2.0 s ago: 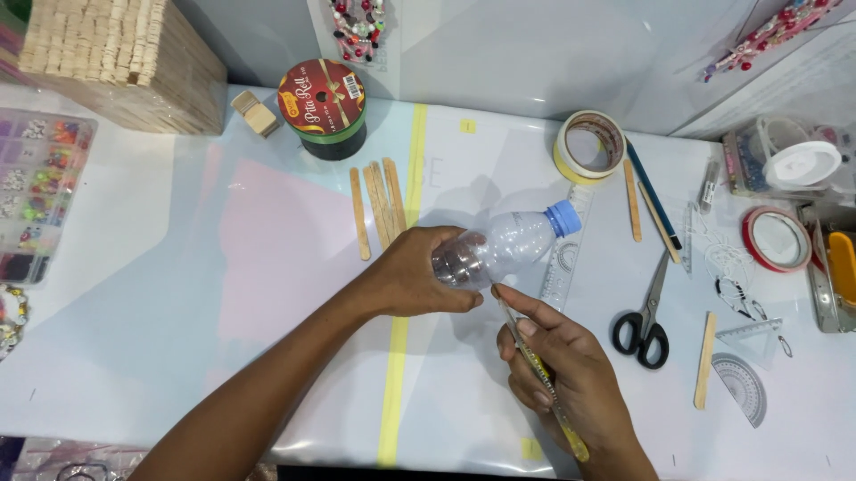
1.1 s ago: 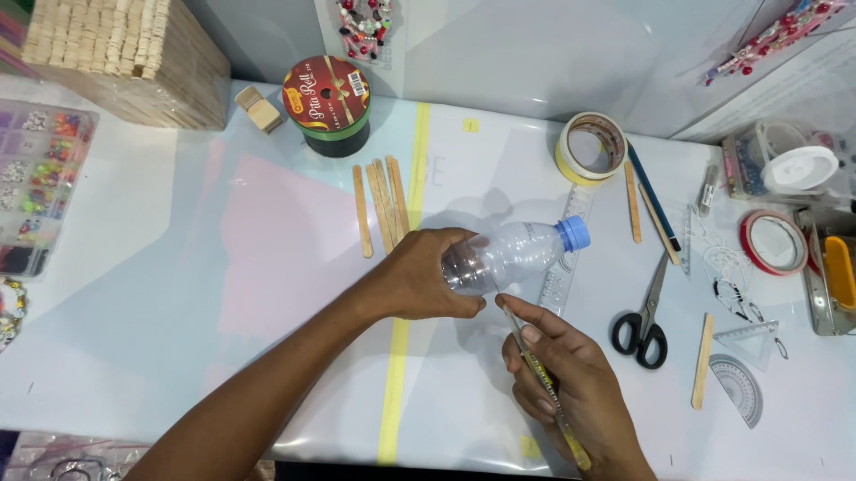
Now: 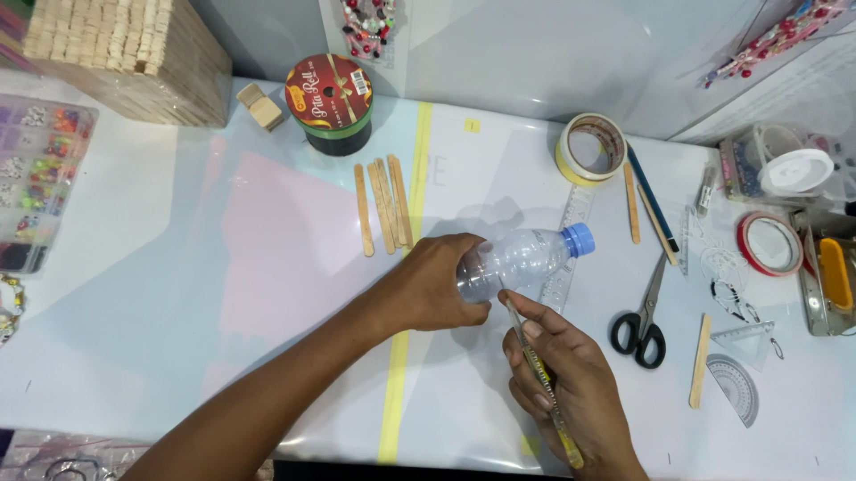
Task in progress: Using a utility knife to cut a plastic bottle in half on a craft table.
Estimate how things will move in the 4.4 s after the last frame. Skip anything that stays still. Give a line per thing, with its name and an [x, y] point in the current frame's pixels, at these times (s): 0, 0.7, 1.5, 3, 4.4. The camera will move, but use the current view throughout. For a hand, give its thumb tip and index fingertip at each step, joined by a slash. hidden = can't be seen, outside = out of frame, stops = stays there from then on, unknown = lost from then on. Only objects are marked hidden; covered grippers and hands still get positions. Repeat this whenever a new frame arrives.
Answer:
clear plastic bottle: [516, 262] [504, 250] [502, 250] [511, 259] [512, 260]
left hand: [486, 311]/[490, 256] [485, 295]/[492, 255] [484, 297]/[486, 259] [479, 303]/[477, 277] [481, 306]/[483, 265]

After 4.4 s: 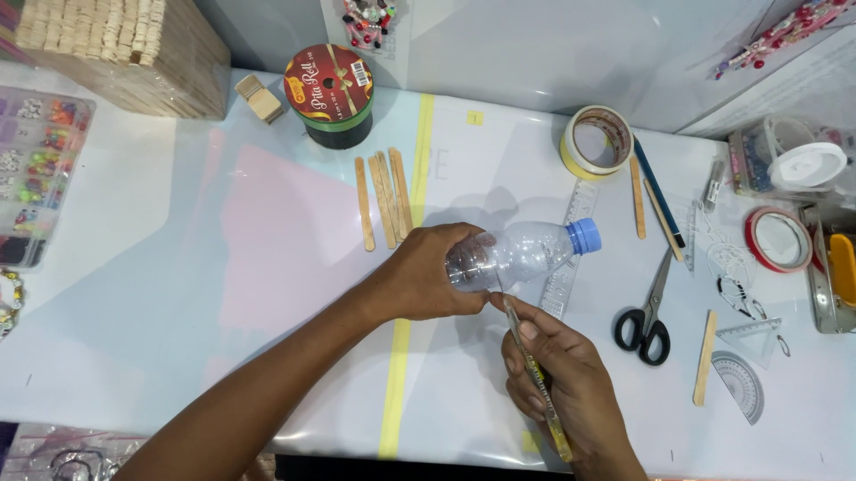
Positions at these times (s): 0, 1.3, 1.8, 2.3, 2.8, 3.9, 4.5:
clear plastic bottle: [515, 255] [520, 261] [518, 260] [512, 255] [517, 260] [480, 231] [520, 263]
yellow utility knife: [535, 373] [537, 373] [535, 370] [527, 371] [527, 377] [572, 298] [600, 276]
left hand: [483, 302]/[486, 261] [483, 301]/[492, 258] [479, 298]/[489, 240] [492, 299]/[487, 242] [493, 301]/[490, 249] [463, 236]/[480, 235] [490, 303]/[508, 240]
right hand: [523, 326]/[493, 294] [521, 318]/[494, 289] [519, 316]/[493, 290] [514, 325]/[489, 291] [517, 334]/[493, 295] [579, 282]/[571, 245] [607, 235]/[590, 219]

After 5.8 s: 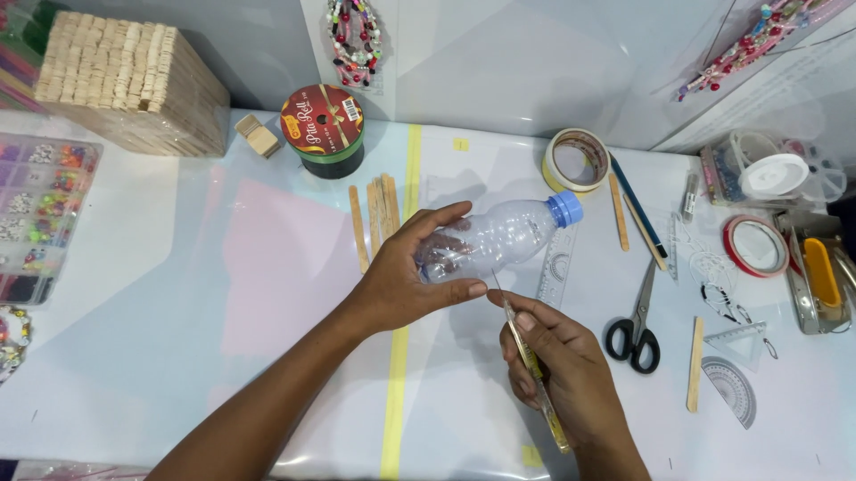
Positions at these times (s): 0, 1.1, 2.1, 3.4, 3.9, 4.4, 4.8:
clear plastic bottle: [490, 239] [496, 246] [491, 261] [492, 262] [493, 266] [497, 270] [489, 261]
left hand: [483, 288]/[468, 207] [481, 290]/[467, 200] [476, 298]/[477, 242] [472, 303]/[474, 241] [473, 303]/[476, 242] [474, 307]/[480, 245] [477, 305]/[468, 228]

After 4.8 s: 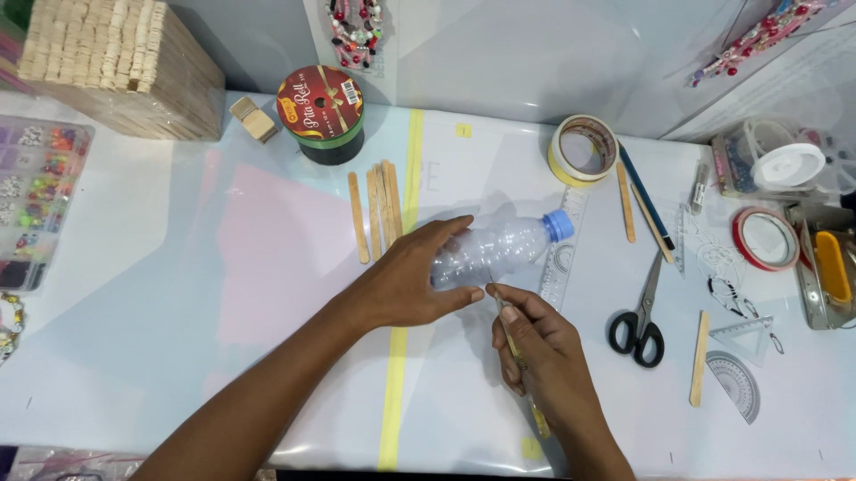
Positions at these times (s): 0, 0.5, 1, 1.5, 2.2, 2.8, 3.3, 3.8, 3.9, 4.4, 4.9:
clear plastic bottle: [492, 251] [500, 257] [502, 256] [500, 256] [503, 260] [499, 255] [500, 257] stops
left hand: [479, 296]/[471, 217] [476, 298]/[476, 238] [475, 297]/[478, 238] [477, 301]/[478, 240] [465, 297]/[481, 238] [468, 288]/[479, 232] [468, 290]/[482, 235] [465, 290]/[484, 235] [464, 289]/[483, 235] [466, 289]/[482, 235] [479, 290]/[481, 231]

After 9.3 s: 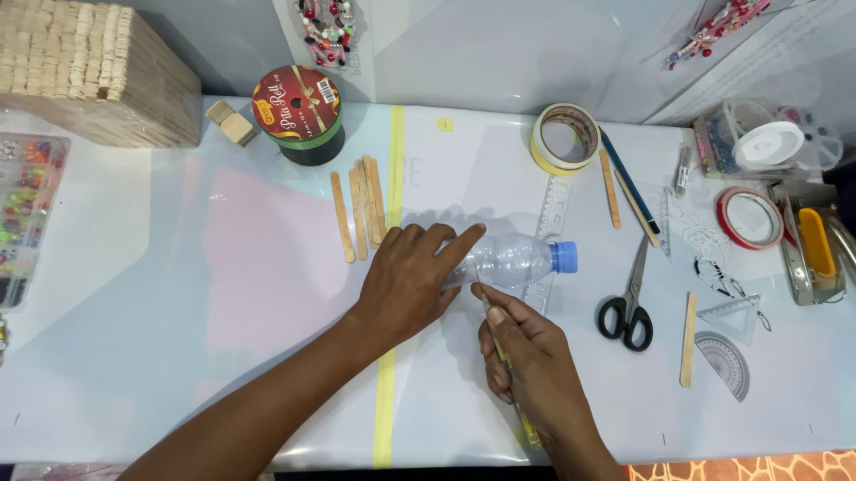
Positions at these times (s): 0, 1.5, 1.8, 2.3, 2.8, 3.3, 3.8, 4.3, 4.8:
clear plastic bottle: [499, 259] [452, 258] [446, 245] [428, 219] [410, 209] [409, 208] [399, 210] [413, 229] [429, 212]
yellow utility knife: [506, 359] [509, 346] [533, 340] [544, 302] [539, 285] [540, 275] [521, 233] [528, 245] [538, 258]
left hand: [451, 283]/[477, 228] [461, 282]/[437, 187] [461, 269]/[431, 179] [456, 241]/[389, 151] [429, 219]/[370, 145] [425, 218]/[367, 143] [423, 219]/[362, 142] [440, 235]/[387, 151] [452, 250]/[396, 152]
right hand: [493, 311]/[473, 285] [498, 290]/[477, 269] [527, 297]/[509, 262] [544, 282]/[541, 245] [540, 273]/[537, 231] [541, 266]/[536, 236] [527, 245]/[516, 208] [534, 242]/[510, 233] [544, 266]/[519, 225]

